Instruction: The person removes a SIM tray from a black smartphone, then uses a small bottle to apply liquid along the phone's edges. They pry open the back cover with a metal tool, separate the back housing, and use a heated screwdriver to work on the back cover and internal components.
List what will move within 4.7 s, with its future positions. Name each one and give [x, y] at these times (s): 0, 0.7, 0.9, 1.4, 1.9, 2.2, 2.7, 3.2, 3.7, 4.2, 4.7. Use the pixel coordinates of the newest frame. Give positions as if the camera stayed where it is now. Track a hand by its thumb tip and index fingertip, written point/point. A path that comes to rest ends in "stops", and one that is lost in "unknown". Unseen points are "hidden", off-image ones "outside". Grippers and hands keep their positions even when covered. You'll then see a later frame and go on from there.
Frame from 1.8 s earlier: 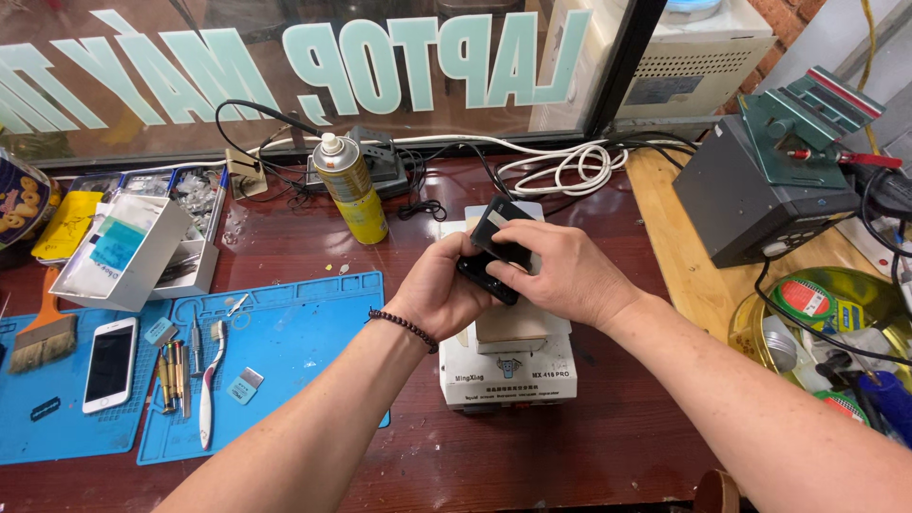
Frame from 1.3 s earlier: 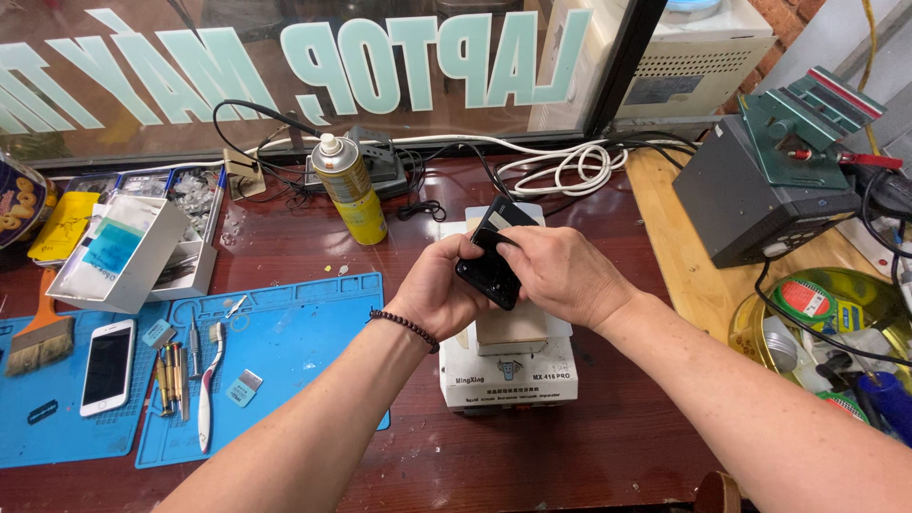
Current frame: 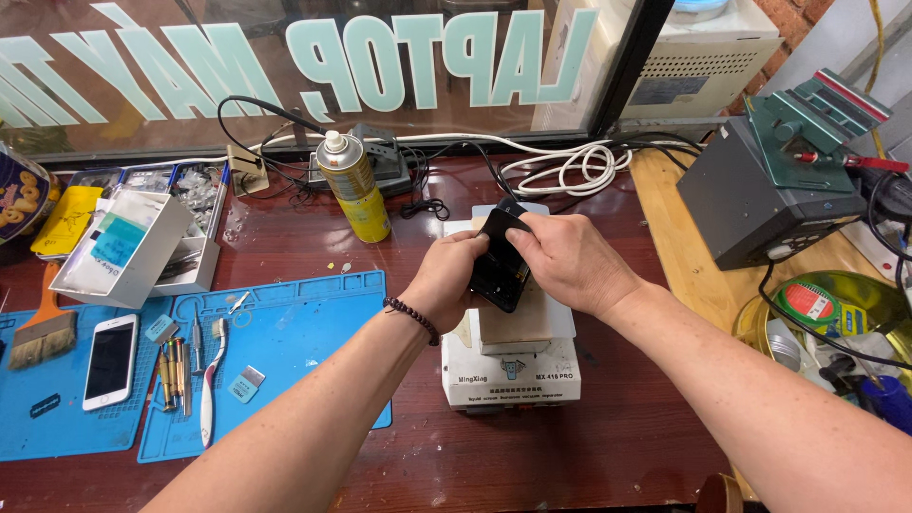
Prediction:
black smartphone body: [493, 276] [487, 278] [491, 276] [490, 281] [488, 276] [482, 281] [489, 270] [484, 215] [494, 230] stops
black phone back cover: [504, 237] [506, 237] [508, 230] [502, 229] [495, 221] [491, 241] [495, 205] [490, 188] [495, 194] [496, 208] [496, 206]
left hand: [483, 239]/[501, 242] [492, 241]/[501, 248] [496, 244]/[499, 247] [500, 252]/[497, 245] [500, 240]/[500, 246] [496, 251]/[497, 252] [501, 252]/[493, 257] [454, 161]/[472, 191] [502, 199]/[504, 209] [495, 200]/[503, 215] [493, 212]/[499, 220]
right hand: [514, 232]/[523, 242] [502, 265]/[500, 229] [508, 249]/[504, 234] [510, 232]/[524, 245] [505, 230]/[518, 231] [517, 255]/[506, 221] [517, 223]/[516, 218] [516, 211]/[536, 218] [505, 217]/[518, 228] [515, 240]/[508, 257] [521, 238]/[516, 241]

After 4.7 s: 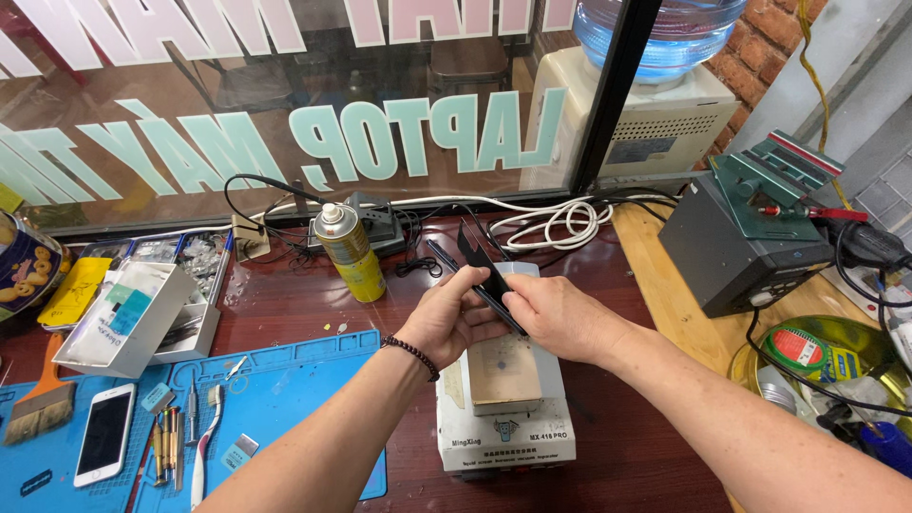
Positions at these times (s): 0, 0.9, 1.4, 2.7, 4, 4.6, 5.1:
black smartphone body: [477, 288] [468, 306] [470, 300] [456, 311] [487, 321] [491, 333] [472, 345]
black phone back cover: [483, 266] [503, 278] [519, 276] [601, 231] [569, 261] [546, 249] [491, 266]
left hand: [480, 272]/[488, 279] [471, 289]/[489, 286] [476, 292]/[487, 285] [459, 300]/[469, 291] [476, 275]/[486, 297] [475, 321]/[473, 307] [449, 248]/[449, 264]
right hand: [508, 297]/[504, 299] [511, 289]/[493, 291] [536, 278]/[514, 281] [620, 241]/[602, 240] [592, 284]/[577, 281] [567, 290]/[552, 281] [530, 305]/[519, 293]

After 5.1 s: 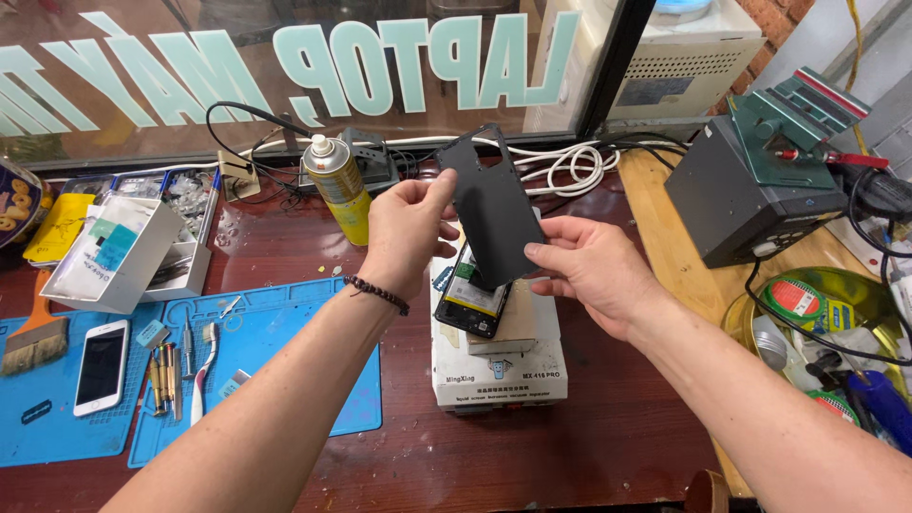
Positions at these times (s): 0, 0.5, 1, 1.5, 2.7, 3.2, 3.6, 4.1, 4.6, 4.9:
black phone back cover: [492, 207] [479, 214] [512, 177] [486, 182] [464, 197] [443, 198] [393, 202] [331, 228] [233, 245] [186, 259]
left hand: [449, 187]/[448, 205] [448, 213]/[437, 189] [448, 197]/[443, 177] [453, 169]/[454, 189] [442, 190]/[447, 210] [444, 221]/[456, 223] [385, 207]/[404, 216] [306, 232]/[325, 250] [191, 262]/[209, 286] [26, 332]/[16, 335]
right hand: [531, 247]/[520, 236] [503, 241]/[503, 243] [513, 195]/[508, 213] [493, 207]/[487, 211] [492, 226]/[483, 235] [486, 226]/[481, 240] [424, 244]/[424, 268] [340, 244]/[343, 242] [239, 266]/[232, 241] [188, 278]/[185, 256]

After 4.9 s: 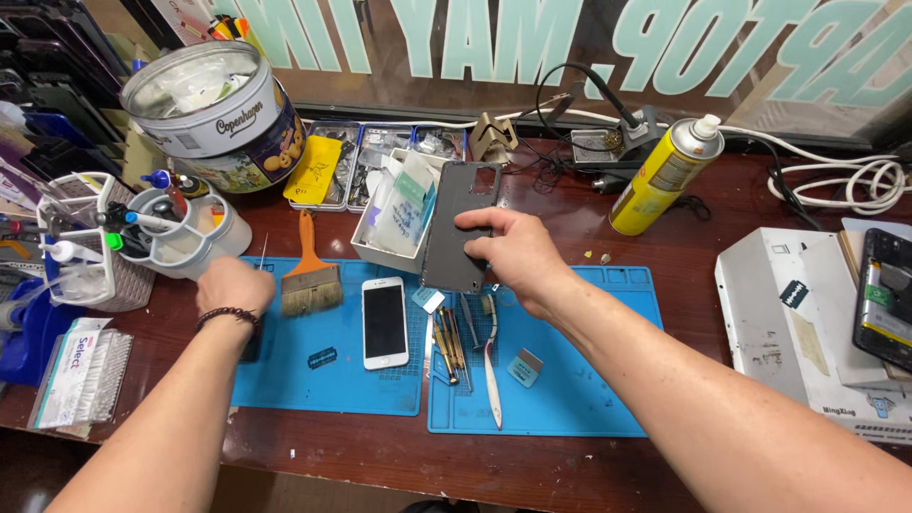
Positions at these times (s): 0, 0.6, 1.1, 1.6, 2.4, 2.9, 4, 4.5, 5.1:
black phone back cover: [460, 227] [494, 227] [671, 225] [769, 237] [704, 120] [681, 116] [642, 253] [597, 356] [618, 360]
black electric screwdriver-like tool with thin metal tip: [249, 331] [273, 314] [733, 206] outside outside outside outside [817, 330] [775, 327]
left hand: [260, 272]/[246, 272] [302, 300]/[276, 305] [638, 201]/[599, 206] [719, 186]/[749, 200] [583, 85]/[671, 85] [559, 81]/[658, 79] [629, 258]/[637, 262] [577, 345]/[565, 319] [662, 279]/[662, 279]
right hand: [465, 248]/[454, 223] [501, 249]/[489, 231] [616, 238]/[619, 230] [824, 243]/[780, 241] [778, 317]/[711, 258] [778, 303]/[712, 249] [843, 204]/[751, 217] [753, 252]/[687, 258] [703, 254]/[670, 249]

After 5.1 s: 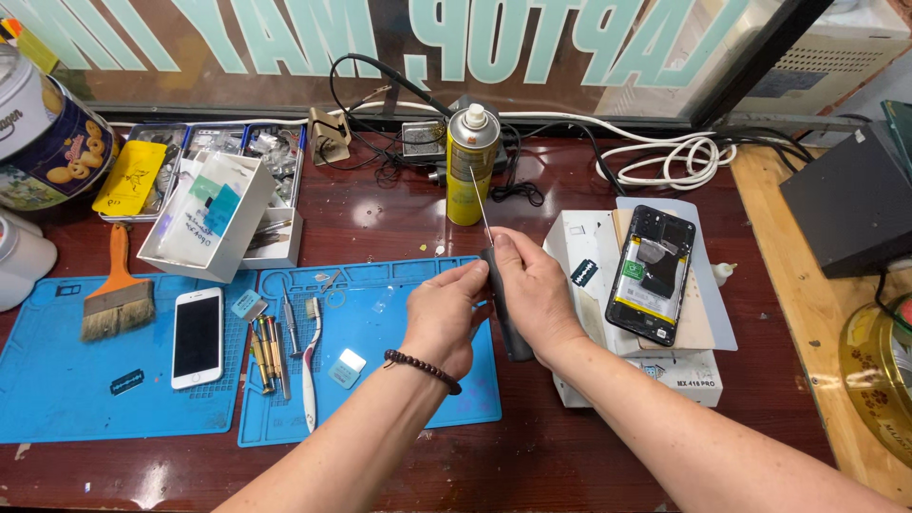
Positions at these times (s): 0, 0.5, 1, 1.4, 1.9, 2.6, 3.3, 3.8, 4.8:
black phone back cover: [445, 346] [442, 350] [442, 350] [442, 350] [457, 346] [478, 199] [474, 184] [460, 173] [473, 194]
black electric screwdriver-like tool with thin metal tip: [507, 304] [485, 297] [516, 335] [521, 332] [551, 346] [623, 351] [614, 347] [608, 341] [607, 329]
left hand: [481, 263]/[489, 262] [433, 257]/[436, 264] [375, 272]/[372, 272] [383, 278]/[382, 281] [460, 365]/[437, 337] [413, 140]/[480, 181] [415, 129]/[481, 164] [454, 177]/[478, 169] [465, 205]/[487, 190]
right hand: [501, 237]/[487, 233] [472, 235]/[460, 234] [503, 267]/[484, 274] [520, 282]/[514, 267] [518, 293]/[508, 273] [568, 312]/[520, 261] [559, 303]/[516, 255] [553, 290]/[518, 245] [550, 284]/[519, 236]

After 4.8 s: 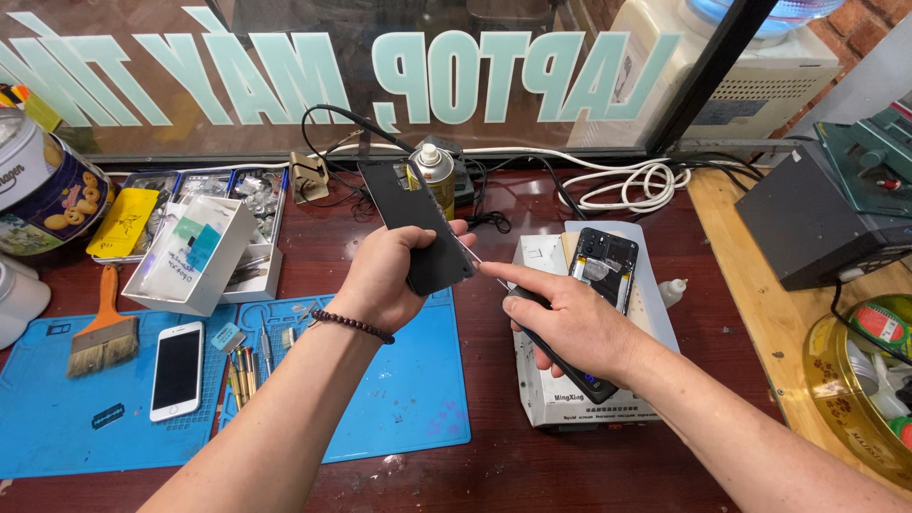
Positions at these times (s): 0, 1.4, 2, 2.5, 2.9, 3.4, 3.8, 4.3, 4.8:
black phone back cover: [415, 225] [428, 237] [431, 238] [432, 230] [439, 240] [444, 257] [454, 258] stops
black electric screwdriver-like tool with thin metal tip: [560, 346] [563, 350] [564, 351] [582, 340] [565, 350] [564, 354] [567, 354] [567, 351] [568, 341]
left hand: [428, 235]/[451, 221] [436, 240]/[468, 234] [435, 241]/[460, 236] [436, 234]/[454, 230] [446, 252]/[462, 221] [449, 251]/[451, 212] [455, 254]/[459, 211] [455, 253]/[459, 212] [459, 261]/[469, 218]
right hand: [503, 305]/[477, 262] [510, 306]/[488, 266] [512, 303]/[487, 263] [528, 288]/[512, 257] [509, 301]/[489, 261] [514, 306]/[490, 270] [520, 303]/[497, 268] [516, 301]/[496, 267] [523, 292]/[508, 260]

